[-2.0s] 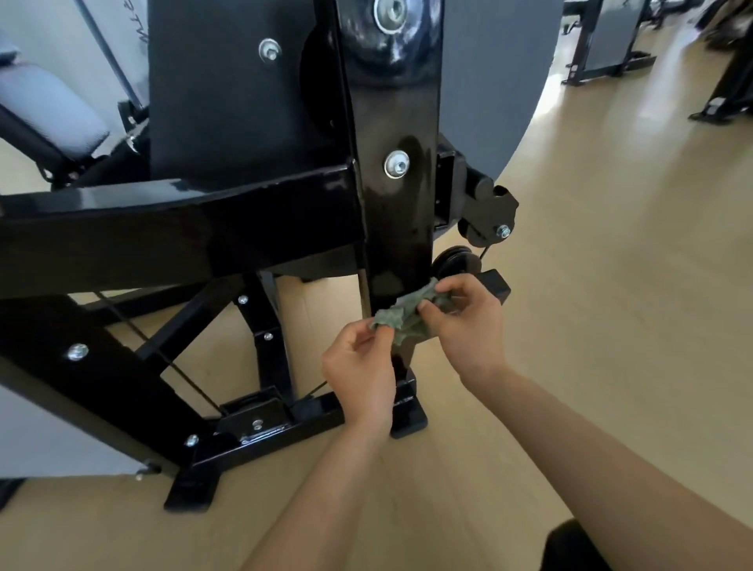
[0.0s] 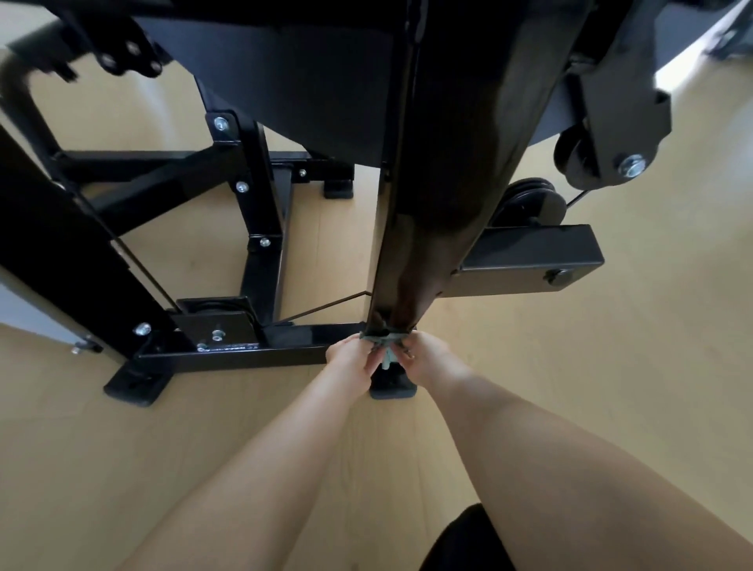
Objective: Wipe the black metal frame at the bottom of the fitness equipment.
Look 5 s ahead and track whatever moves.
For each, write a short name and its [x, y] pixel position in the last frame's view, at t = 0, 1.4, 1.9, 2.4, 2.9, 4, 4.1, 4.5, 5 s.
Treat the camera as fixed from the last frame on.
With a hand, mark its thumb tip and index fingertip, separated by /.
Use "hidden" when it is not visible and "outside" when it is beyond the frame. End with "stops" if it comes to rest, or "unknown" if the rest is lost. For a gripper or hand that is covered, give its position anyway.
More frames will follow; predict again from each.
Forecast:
gray-green cleaning cloth: [386, 345] [426, 124] [400, 223] [376, 302] [370, 344] [500, 287] [573, 251] [558, 237] [520, 251]
left hand: [373, 347]/[372, 338] [371, 151]/[372, 48] [383, 235]/[373, 172] [364, 301]/[368, 266] [362, 362]/[366, 321] [373, 276]/[364, 260] [384, 255]/[361, 222] [422, 234]/[407, 202] [417, 238]/[407, 197]
right hand: [404, 331]/[398, 340] [450, 168]/[471, 102] [410, 256]/[437, 208] [391, 312]/[403, 308] [385, 347]/[383, 337] [516, 284]/[535, 259] [590, 256]/[616, 222] [545, 273]/[544, 230] [509, 280]/[508, 240]

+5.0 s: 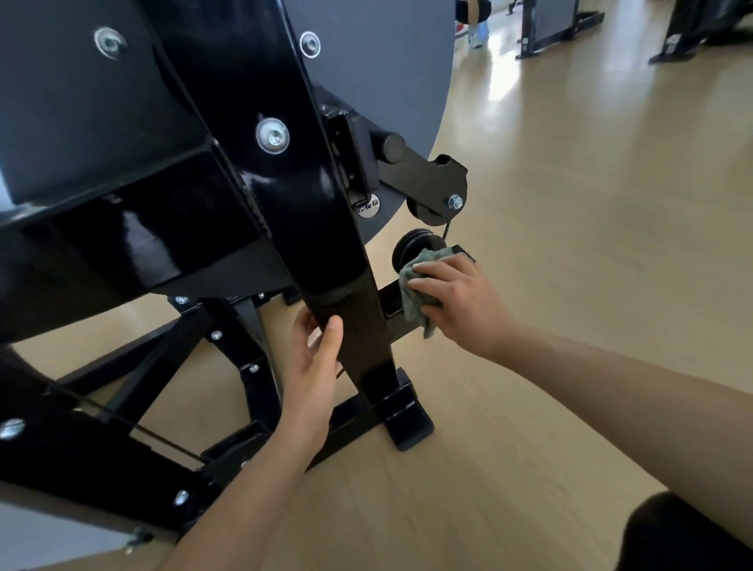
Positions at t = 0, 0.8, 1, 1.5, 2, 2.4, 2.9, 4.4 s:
gray-green cleaning cloth: [419, 286] [461, 317] [423, 320] [424, 321] [418, 334] [446, 316] [418, 335] [368, 333]
left hand: [337, 320]/[323, 295] [335, 321]/[318, 301] [334, 321]/[323, 299] [336, 324]/[324, 299] [335, 326]/[319, 301] [334, 326]/[322, 301] [335, 329]/[323, 303] [313, 342]/[319, 333]
right hand: [423, 308]/[408, 284] [460, 296]/[468, 300] [425, 309]/[431, 309] [429, 327]/[426, 319] [435, 325]/[418, 316] [490, 282]/[451, 298] [456, 293]/[417, 318] [372, 324]/[370, 322]

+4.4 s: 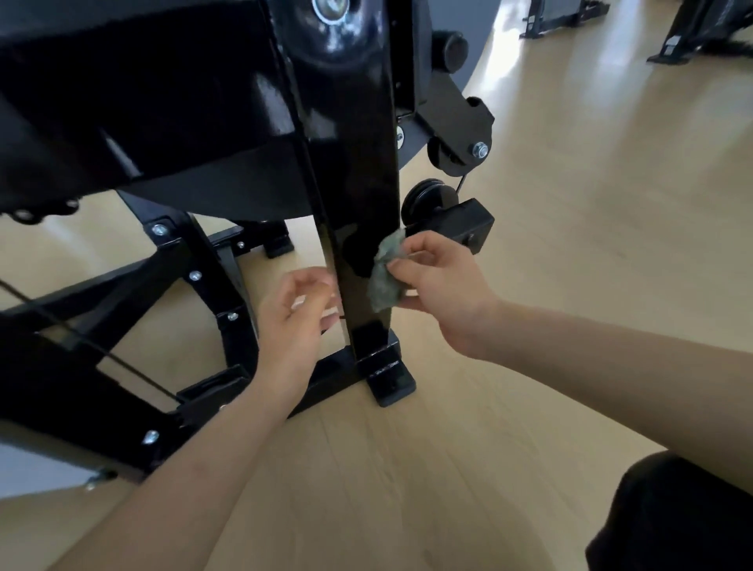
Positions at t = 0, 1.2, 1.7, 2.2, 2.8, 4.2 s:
gray-green cleaning cloth: [385, 272] [334, 369] [321, 371] [332, 364] [310, 374] [395, 363]
left hand: [325, 276]/[331, 267] [320, 360]/[323, 351] [315, 391]/[314, 356] [326, 386]/[330, 355] [317, 386]/[313, 369] [378, 368]/[386, 362]
right hand: [389, 264]/[389, 259] [351, 302]/[405, 244] [343, 306]/[409, 248] [349, 310]/[405, 255] [337, 331]/[371, 310] [375, 315]/[385, 312]

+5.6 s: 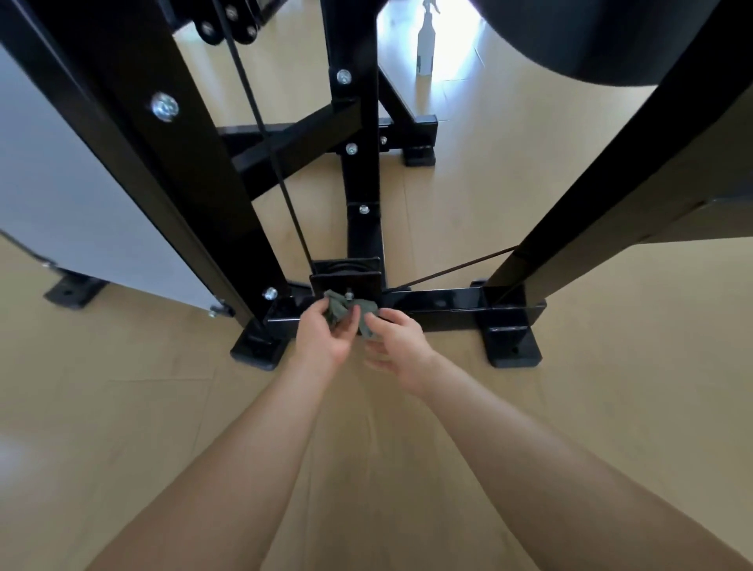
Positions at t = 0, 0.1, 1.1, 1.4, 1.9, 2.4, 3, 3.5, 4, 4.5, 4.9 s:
gray-green cleaning cloth: [351, 311] [346, 308] [355, 324] [315, 328] [296, 303] [297, 306] [307, 306] [309, 318] [307, 324] [295, 341] [367, 333]
left hand: [332, 301]/[342, 298] [339, 297]/[346, 295] [333, 308]/[329, 310] [286, 300]/[289, 307] [304, 327]/[309, 298] [277, 326]/[297, 307] [304, 309]/[305, 287] [307, 328]/[308, 316] [305, 331]/[306, 314] [282, 333]/[279, 333] [358, 323]/[357, 322]
right hand: [364, 316]/[373, 314] [357, 305]/[359, 305] [397, 329]/[406, 328] [392, 315]/[392, 314] [364, 284]/[357, 249] stops

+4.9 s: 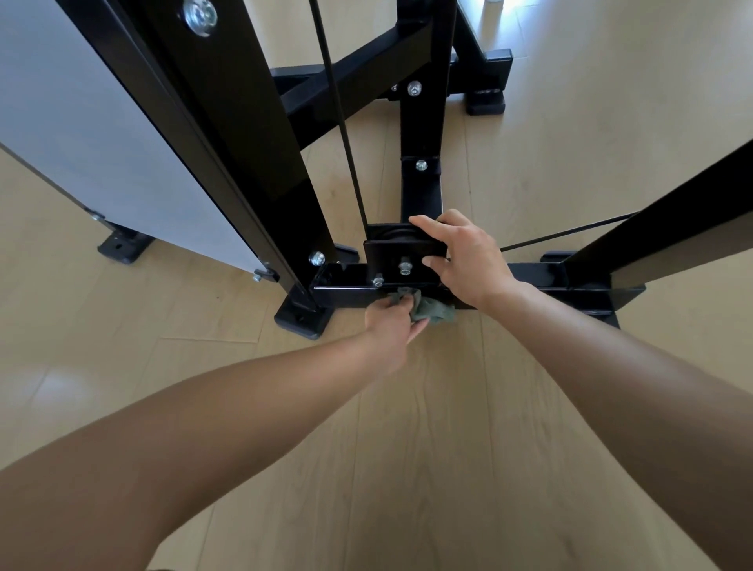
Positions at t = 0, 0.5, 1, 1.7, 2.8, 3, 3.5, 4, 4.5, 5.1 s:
gray-green cleaning cloth: [422, 307] [316, 303] [298, 252] [558, 254] hidden hidden hidden hidden hidden hidden
left hand: [412, 296]/[410, 294] [293, 291]/[290, 291] [272, 239]/[269, 243] [541, 219]/[542, 218] unknown
right hand: [428, 256]/[415, 215] [425, 258]/[416, 214] [428, 258]/[418, 209] [570, 247]/[560, 241] unknown

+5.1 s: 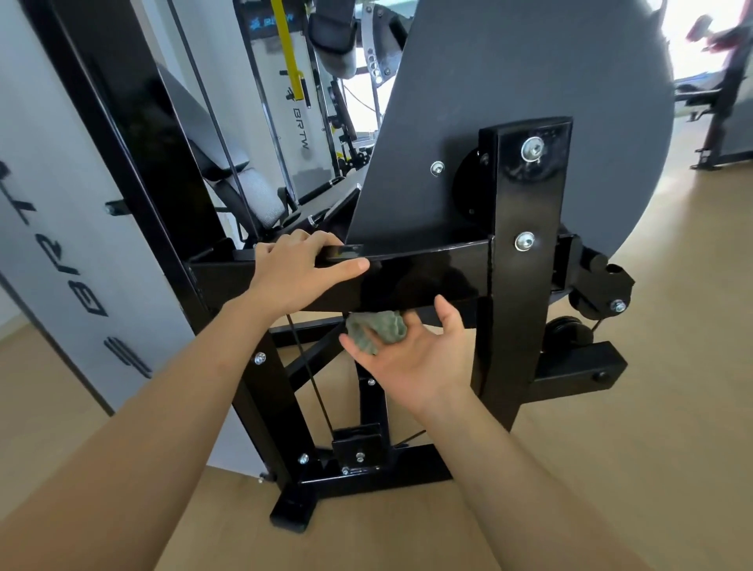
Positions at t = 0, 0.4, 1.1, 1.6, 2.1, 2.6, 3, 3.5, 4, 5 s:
gray-green cleaning cloth: [376, 328] [440, 323] [409, 329] [399, 333] [378, 380] [364, 376] [352, 344] [331, 323] [240, 317] [229, 368]
left hand: [364, 255]/[342, 247] [363, 255]/[341, 246] [364, 254]/[341, 247] [361, 257]/[341, 244] [359, 357]/[348, 319] [350, 359]/[364, 353] [338, 338]/[346, 335] [298, 318]/[324, 308] [213, 317]/[240, 303] [211, 359]/[216, 357]
right hand: [428, 296]/[384, 294] [492, 301]/[450, 289] [453, 302]/[418, 297] [431, 311]/[396, 302] [382, 378]/[356, 358] [363, 327]/[354, 296] [341, 273]/[357, 247] [334, 271]/[364, 253] [334, 269]/[366, 251] [295, 310]/[295, 295]

